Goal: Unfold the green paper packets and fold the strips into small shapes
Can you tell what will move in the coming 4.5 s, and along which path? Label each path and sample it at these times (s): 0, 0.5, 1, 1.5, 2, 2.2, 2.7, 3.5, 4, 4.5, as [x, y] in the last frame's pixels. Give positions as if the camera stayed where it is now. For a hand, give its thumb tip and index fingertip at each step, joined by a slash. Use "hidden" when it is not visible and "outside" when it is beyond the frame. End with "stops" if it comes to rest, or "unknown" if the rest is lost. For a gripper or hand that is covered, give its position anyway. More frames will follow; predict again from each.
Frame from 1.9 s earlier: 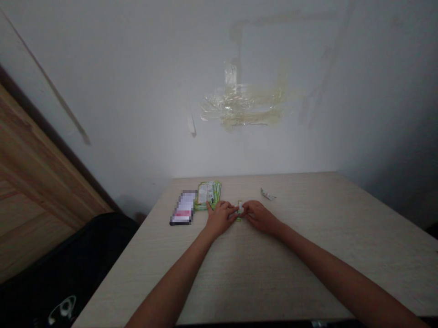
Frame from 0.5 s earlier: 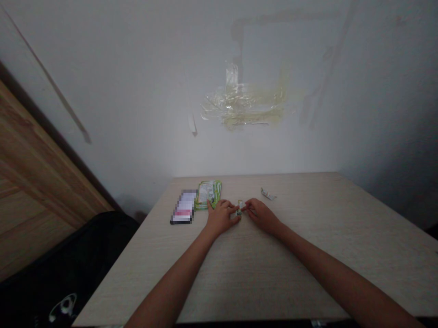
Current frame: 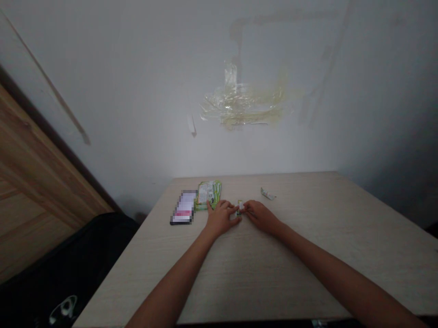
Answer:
right hand: [247, 213]/[244, 211] [246, 214]/[244, 213] [247, 216]/[244, 216] [246, 219]/[243, 220] [248, 218]/[244, 213] [248, 217]/[244, 213] [248, 206]/[247, 207] [249, 206]/[244, 201] [249, 210]/[243, 208] [247, 211]/[242, 208]

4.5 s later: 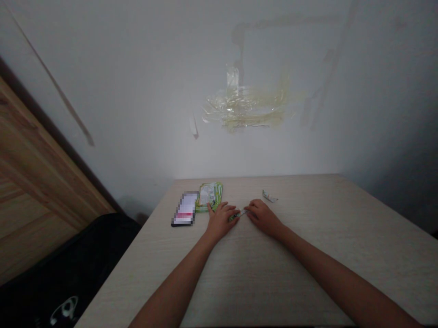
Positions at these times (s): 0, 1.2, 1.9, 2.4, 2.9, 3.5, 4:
right hand: [249, 213]/[244, 210] [247, 211]/[247, 201] [246, 212]/[246, 204] [248, 210]/[246, 203] [250, 207]/[244, 202] [249, 210]/[244, 206] [252, 212]/[245, 211]

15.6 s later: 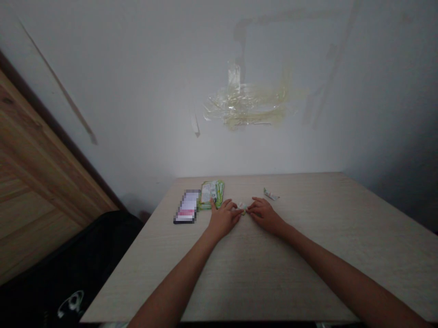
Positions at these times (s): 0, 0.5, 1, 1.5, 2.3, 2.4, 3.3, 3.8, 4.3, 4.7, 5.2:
left hand: [240, 216]/[245, 212] [241, 217]/[244, 212] [241, 214]/[244, 210] [241, 211]/[243, 207] [242, 212]/[241, 203] [242, 212]/[241, 202] [239, 211]/[240, 208] stops

